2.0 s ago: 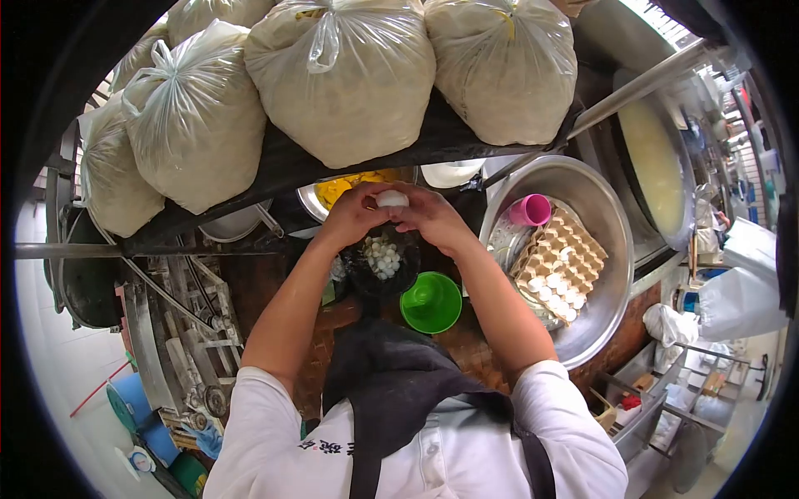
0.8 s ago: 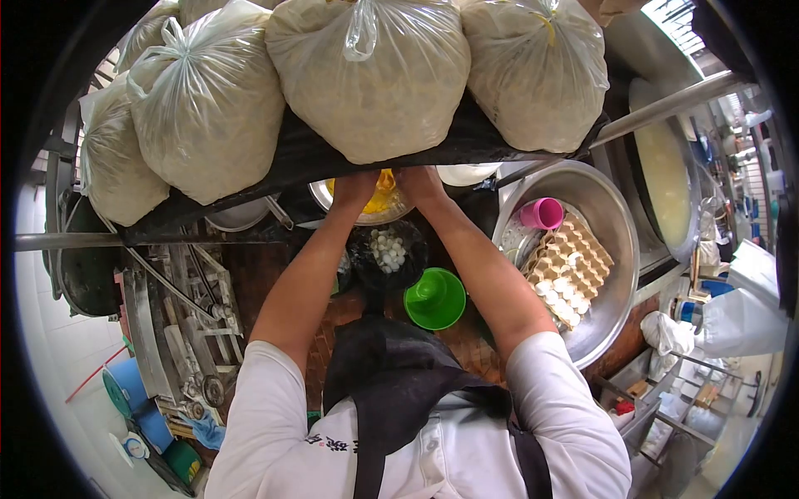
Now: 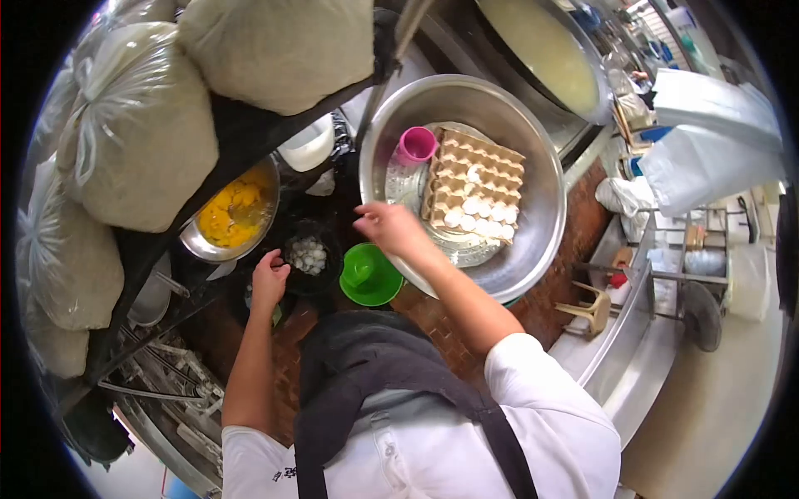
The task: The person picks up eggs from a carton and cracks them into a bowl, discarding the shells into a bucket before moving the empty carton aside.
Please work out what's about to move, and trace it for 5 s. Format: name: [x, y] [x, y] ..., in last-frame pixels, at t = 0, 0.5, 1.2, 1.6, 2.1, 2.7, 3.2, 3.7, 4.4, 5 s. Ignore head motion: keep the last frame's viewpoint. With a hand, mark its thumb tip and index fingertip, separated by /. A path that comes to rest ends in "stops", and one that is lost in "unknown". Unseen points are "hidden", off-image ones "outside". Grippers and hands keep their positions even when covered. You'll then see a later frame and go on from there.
white egg: [511, 216] [511, 216] [510, 216] [527, 204] [295, 151] [244, 234] [216, 217] hidden hidden hidden
left hand: [285, 266]/[279, 249] [315, 259]/[301, 234] [324, 261]/[308, 235] [321, 259]/[305, 234] [312, 256]/[296, 232] [254, 239]/[252, 215] [227, 222]/[218, 209] [218, 210]/[208, 202] [289, 267]/[275, 245] [327, 259]/[317, 235]
right hand: [360, 224]/[362, 212] [506, 217]/[510, 207] [508, 215]/[516, 210] [536, 206]/[526, 193] [295, 171]/[311, 118] [252, 219]/[252, 205] [231, 226]/[219, 203] [232, 202]/[224, 189] [436, 198]/[438, 188] [466, 210]/[475, 199]

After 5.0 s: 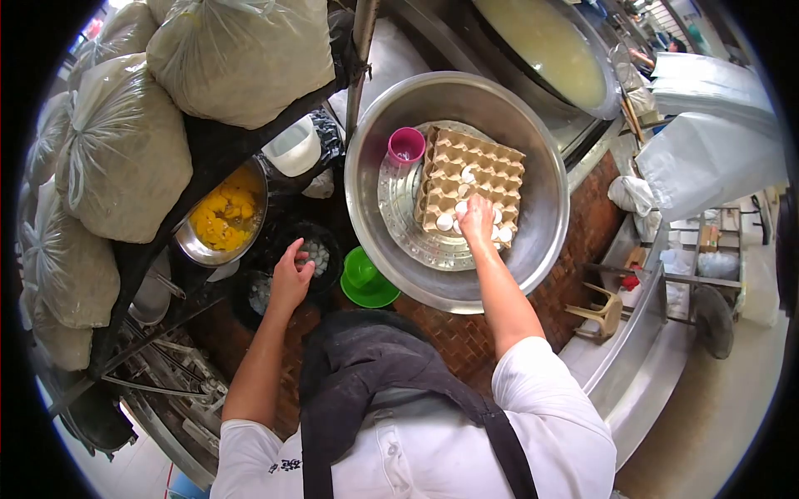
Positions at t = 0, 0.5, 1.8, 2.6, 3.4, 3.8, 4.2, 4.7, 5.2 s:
white egg: [462, 208] [467, 205] [270, 273] [225, 161] [218, 215] [213, 216] hidden hidden hidden
left hand: [311, 264]/[301, 241] [315, 271]/[306, 248] [272, 286]/[261, 267] [208, 251]/[225, 234] [212, 231]/[208, 215] [206, 226]/[203, 214] [211, 220]/[200, 206] [265, 274]/[246, 250] [298, 261]/[284, 235]
right hand: [459, 212]/[469, 201] [463, 210]/[476, 192] [331, 277]/[333, 251] [219, 179]/[208, 145] [213, 236]/[213, 210] [211, 234]/[207, 215] [222, 216]/[211, 192] [383, 221]/[384, 209] [447, 226]/[443, 211]

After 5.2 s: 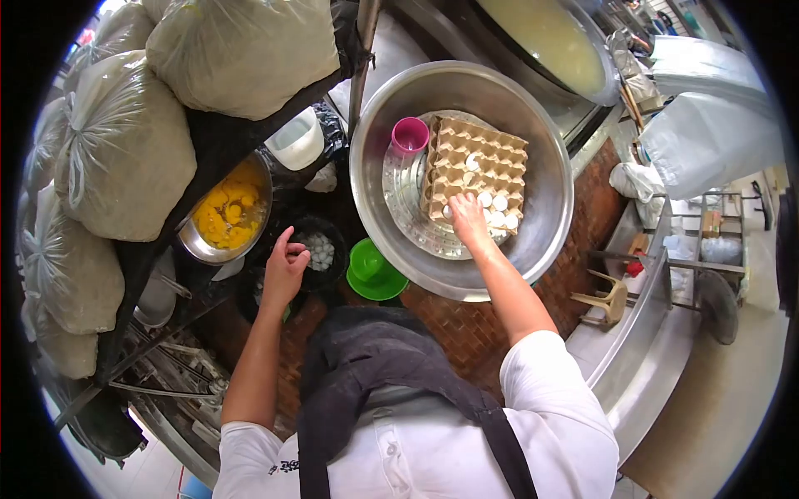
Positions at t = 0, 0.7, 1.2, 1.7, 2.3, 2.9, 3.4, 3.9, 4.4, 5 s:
white egg: [451, 210] [249, 162] [250, 214] [229, 218] [253, 244] [275, 267] hidden hidden hidden hidden
white egg: [462, 217] [462, 217] [462, 217] hidden hidden hidden [467, 213] [442, 204] [286, 259] [259, 265]
left hand: [305, 253]/[291, 229] [283, 256]/[267, 233] [243, 246]/[234, 220] [226, 228]/[220, 215] [209, 215]/[204, 210] [276, 269]/[265, 253] [315, 255]/[302, 233] [315, 257]/[303, 235] [292, 261]/[286, 245] [267, 268]/[258, 254]
right hand: [453, 214]/[449, 200] [255, 185]/[249, 134] [250, 218]/[248, 197] [232, 233]/[228, 208] [223, 206]/[215, 193] [315, 245]/[311, 220] [471, 225]/[471, 207] [441, 211]/[454, 183] [315, 264]/[302, 246] [296, 259]/[280, 246]

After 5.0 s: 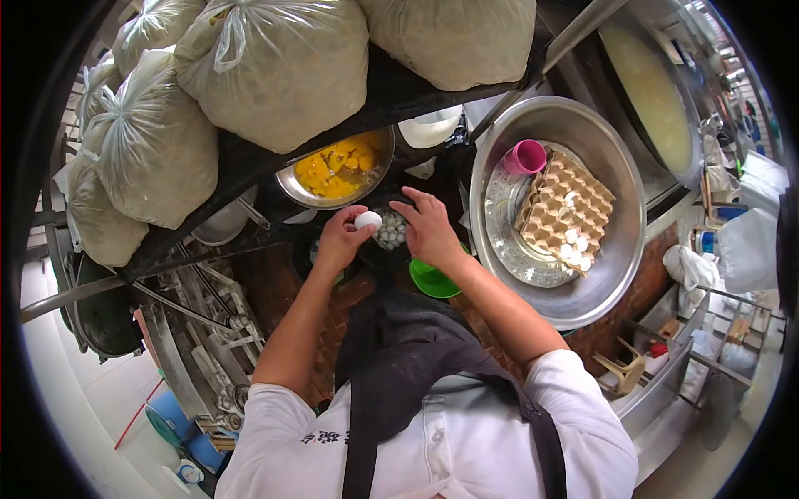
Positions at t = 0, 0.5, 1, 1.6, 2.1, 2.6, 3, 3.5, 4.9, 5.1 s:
white egg: [368, 222] [372, 185] [382, 141] [323, 170] [344, 190] [362, 209] hidden hidden hidden hidden
white egg: hidden hidden hidden hidden hidden hidden hidden [569, 251] [376, 178] [359, 169]
left hand: [373, 228]/[366, 212] [369, 195]/[351, 156] [359, 197]/[351, 171] [340, 174]/[330, 156] [327, 157]/[320, 145] [358, 216]/[346, 184] [396, 233]/[388, 207] [424, 235]/[418, 208] [365, 190]/[363, 164] [355, 182]/[350, 161]
right hand: [408, 229]/[399, 212] [385, 205]/[383, 163] [399, 151]/[412, 116] [345, 180]/[340, 152] [337, 157]/[332, 146] [373, 226]/[370, 181] [564, 245]/[566, 231] [569, 258]/[577, 243] [380, 164]/[375, 153] [358, 171]/[355, 152]

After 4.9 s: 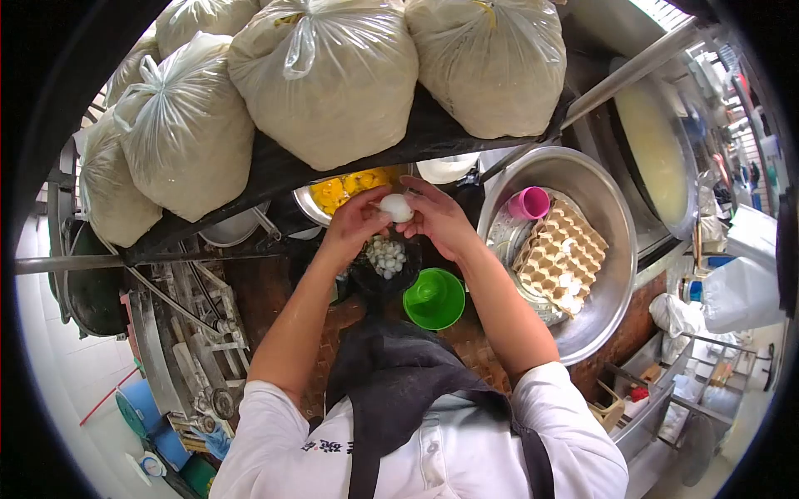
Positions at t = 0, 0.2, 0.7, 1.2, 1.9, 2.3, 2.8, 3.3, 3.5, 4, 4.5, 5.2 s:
white egg: [396, 207] [380, 196] [360, 182] [369, 190] [381, 200] [441, 283] [481, 356] [365, 190] [354, 181] [373, 219] [389, 253] hidden
left hand: [389, 217]/[388, 193] [377, 208]/[374, 187] [359, 189]/[354, 173] [352, 179]/[351, 170] [373, 204]/[370, 195] [441, 265]/[440, 255] [473, 321]/[482, 262] [361, 196]/[356, 181] [348, 183]/[345, 172] [342, 179]/[341, 169] [377, 254]/[376, 239] [396, 273]/[392, 252]
right hand: [408, 196]/[401, 183] [385, 199]/[382, 180] [360, 193]/[360, 173] [361, 178]/[354, 160] [381, 208]/[381, 190] [453, 281]/[451, 237] [495, 353]/[489, 259] [369, 199]/[368, 181] [361, 192]/[358, 173] [363, 177]/[362, 167] [395, 263]/[398, 233] [568, 286]/[568, 274]

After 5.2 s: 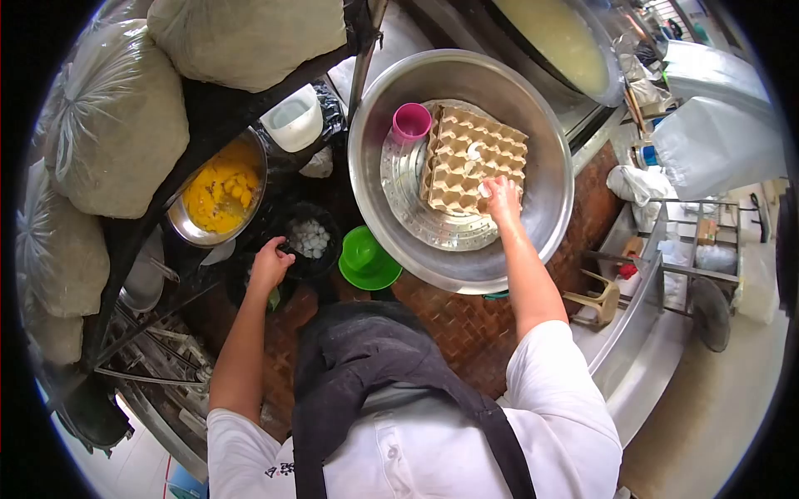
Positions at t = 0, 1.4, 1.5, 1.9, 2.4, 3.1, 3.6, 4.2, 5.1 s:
white egg: [486, 188] [476, 167] [470, 167] [303, 122] [231, 164] [214, 199] [273, 239] [282, 244] hidden
left hand: [292, 259]/[282, 239] [302, 256]/[294, 241] [301, 255]/[293, 240] [293, 244]/[287, 229] [233, 217]/[233, 194] [211, 211]/[205, 198] [270, 248]/[267, 233] [280, 255]/[280, 238] [202, 201]/[191, 188]
right hand: [491, 194]/[486, 182] [477, 169]/[474, 163] [479, 172]/[472, 164] [302, 145]/[309, 90] [234, 158]/[228, 142] [214, 212]/[217, 186] [279, 253]/[272, 227] [286, 256]/[279, 234] [209, 175]/[205, 162]

